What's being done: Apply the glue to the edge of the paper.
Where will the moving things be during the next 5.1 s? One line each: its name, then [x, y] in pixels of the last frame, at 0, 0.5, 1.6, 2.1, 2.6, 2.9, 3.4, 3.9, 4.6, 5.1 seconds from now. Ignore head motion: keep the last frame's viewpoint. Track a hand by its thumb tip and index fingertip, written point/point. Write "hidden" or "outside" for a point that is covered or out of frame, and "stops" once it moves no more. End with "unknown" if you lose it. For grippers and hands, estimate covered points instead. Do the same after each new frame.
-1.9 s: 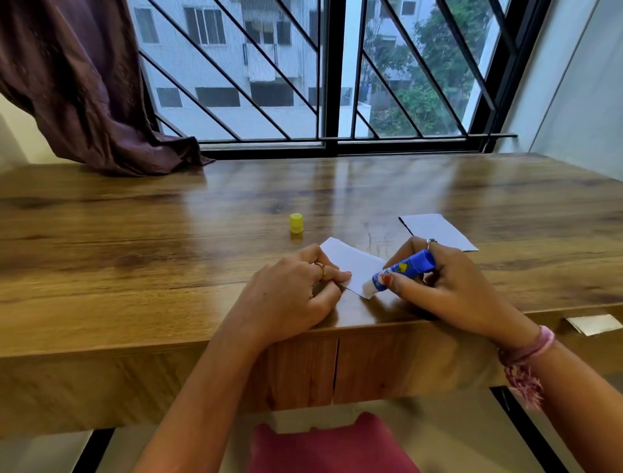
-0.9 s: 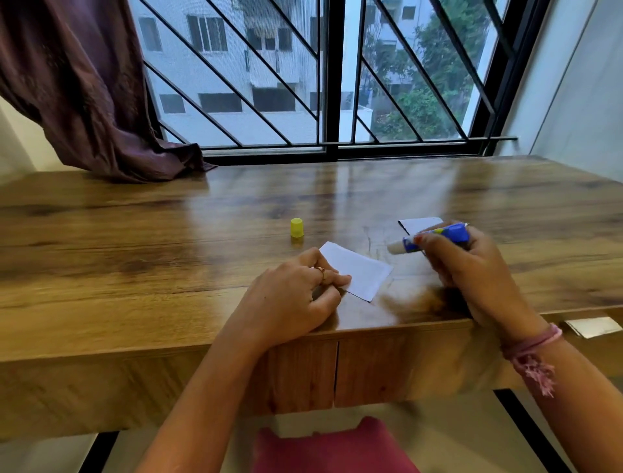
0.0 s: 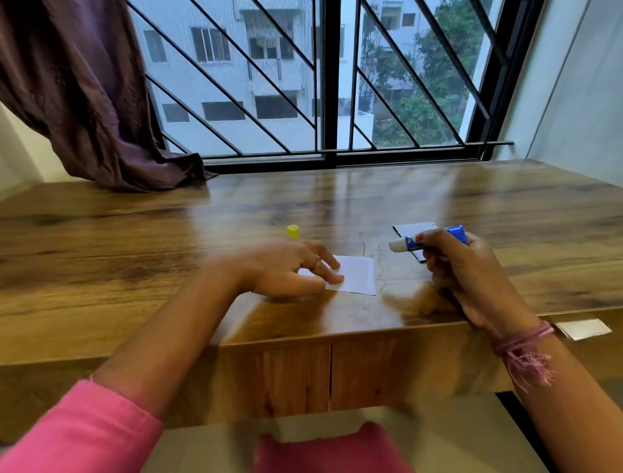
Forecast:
blue glue stick: [427, 240] [430, 239] [413, 247] [394, 242] [392, 245] [388, 247] [387, 249] [385, 253] [382, 261] [376, 271]
white paper piece: [344, 273] [356, 266] [339, 272] stops
left hand: [326, 282]/[343, 284] [371, 274]/[337, 303] [347, 281]/[343, 263] [345, 271]/[342, 265] [340, 269]/[341, 263] stops
right hand: [418, 233]/[424, 239] [419, 234]/[424, 240] [400, 246]/[403, 244] [379, 243]/[384, 241] [377, 245]/[383, 245] [373, 249]/[377, 250] [371, 251]/[376, 252] [369, 254]/[375, 254] [367, 265]/[372, 264] [363, 278]/[364, 272]

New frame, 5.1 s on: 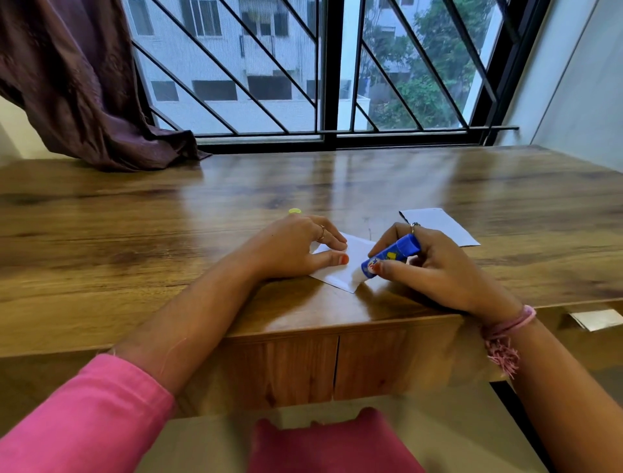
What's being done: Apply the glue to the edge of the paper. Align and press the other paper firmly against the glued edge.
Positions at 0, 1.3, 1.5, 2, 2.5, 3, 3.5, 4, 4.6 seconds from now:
blue glue stick: [387, 258] [393, 239] [386, 238] [371, 254] [373, 252] [374, 249] [395, 226] [395, 222] [372, 189]
left hand: [348, 254]/[348, 247] [346, 253]/[347, 248] [345, 254]/[347, 249] [348, 256]/[348, 250] [347, 256]/[348, 250] [347, 257]/[346, 248] [346, 256]/[345, 247] [344, 240]/[341, 241] [270, 185]/[263, 195]
right hand: [373, 265]/[374, 259] [383, 242]/[379, 238] [379, 242]/[372, 240] [365, 255]/[356, 254] [366, 258]/[357, 254] [366, 256]/[358, 255] [390, 227]/[380, 228] [393, 220]/[395, 214] [368, 188]/[364, 182]

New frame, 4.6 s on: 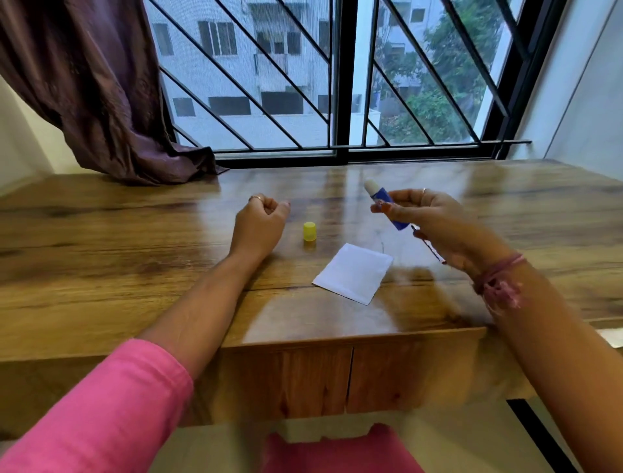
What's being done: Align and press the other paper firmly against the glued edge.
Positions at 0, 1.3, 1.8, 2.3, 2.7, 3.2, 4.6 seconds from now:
blue glue stick: [386, 205] [326, 210] stops
white paper piece: [353, 273] [353, 273] [353, 273] [353, 273] [353, 273] [355, 272] [397, 271]
white paper piece with dark edge: [442, 238] [442, 238] [442, 238] [442, 238] [471, 239] [490, 243] [495, 249]
left hand: [286, 199]/[279, 209] [294, 207]/[287, 215] [295, 209]/[289, 218] [331, 232]/[321, 231] [323, 237]/[345, 242] [335, 260]/[352, 268] [385, 262]/[390, 266]
right hand: [381, 204]/[377, 198] [332, 223]/[323, 207] [411, 214]/[399, 200] [471, 233]/[469, 222] [434, 249]/[467, 229] [437, 261]/[457, 221] [454, 234]/[454, 226]

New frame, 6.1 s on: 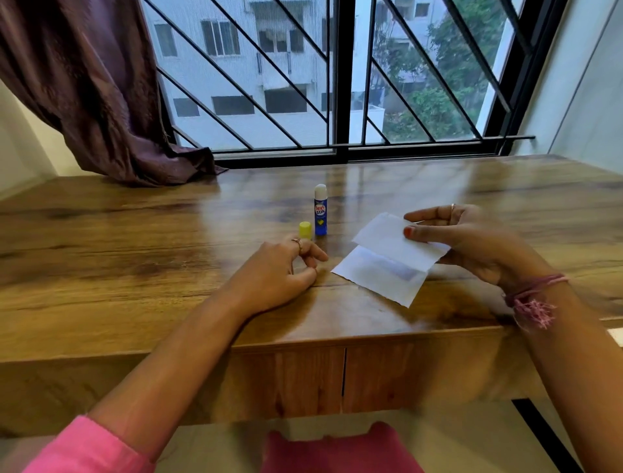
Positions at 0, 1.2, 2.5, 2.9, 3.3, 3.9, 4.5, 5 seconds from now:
white paper piece with dark edge: [400, 243] [381, 268] stops
left hand: [315, 267]/[327, 259] [321, 268]/[333, 267] [320, 272]/[343, 266] [328, 280]/[346, 271] [329, 281]/[347, 270] [335, 281]/[349, 274] [337, 283]/[347, 275] [337, 286]/[349, 275]
right hand: [411, 235]/[402, 221] [385, 255]/[381, 242] [382, 256]/[380, 241] [382, 257]/[380, 242] [381, 257]/[380, 242] [386, 264]/[383, 243] [386, 266]/[386, 248] [388, 266]/[386, 251]

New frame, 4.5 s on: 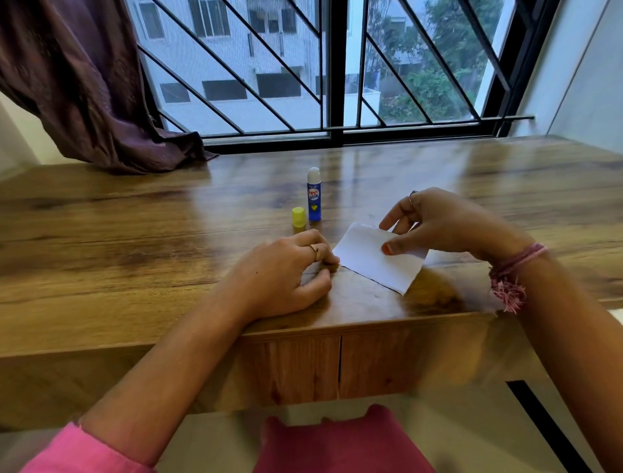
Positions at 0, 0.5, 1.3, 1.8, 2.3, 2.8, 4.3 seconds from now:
left hand: [331, 270]/[342, 261] [332, 273]/[344, 261] [344, 285]/[366, 261] [342, 285]/[366, 261] [345, 284]/[369, 261] [341, 281]/[366, 254] [392, 301]/[391, 276]
right hand: [382, 251]/[382, 233] [384, 252]/[383, 236] [383, 247]/[381, 227] [401, 264]/[368, 270] [443, 286]/[402, 289] [431, 270]/[418, 272] [439, 268]/[405, 251]

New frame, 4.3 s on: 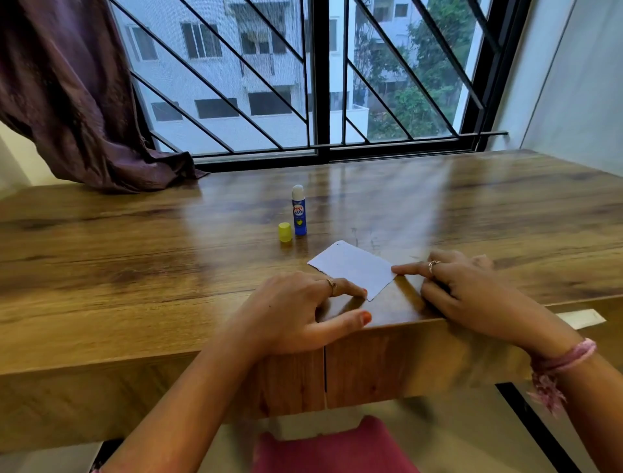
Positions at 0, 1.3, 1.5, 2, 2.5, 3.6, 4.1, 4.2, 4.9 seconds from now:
white paper piece with dark edge: [354, 268] [358, 274] [358, 274] [356, 274] [354, 284] [345, 281] [342, 280] [342, 280] [339, 274]
left hand: [368, 308]/[369, 286] [361, 324]/[368, 297] [363, 326]/[368, 297] [361, 320]/[365, 297] [340, 272]/[319, 264] [346, 286]/[346, 268] [369, 334]/[377, 296] [370, 332]/[377, 296] [362, 305]/[357, 301]
right hand: [414, 276]/[384, 262] [392, 295]/[358, 296] [396, 299]/[358, 299] [411, 259]/[381, 256] [414, 294]/[373, 278] [402, 296]/[368, 296] [402, 295]/[368, 297] [400, 295]/[368, 297] [402, 269]/[373, 266]

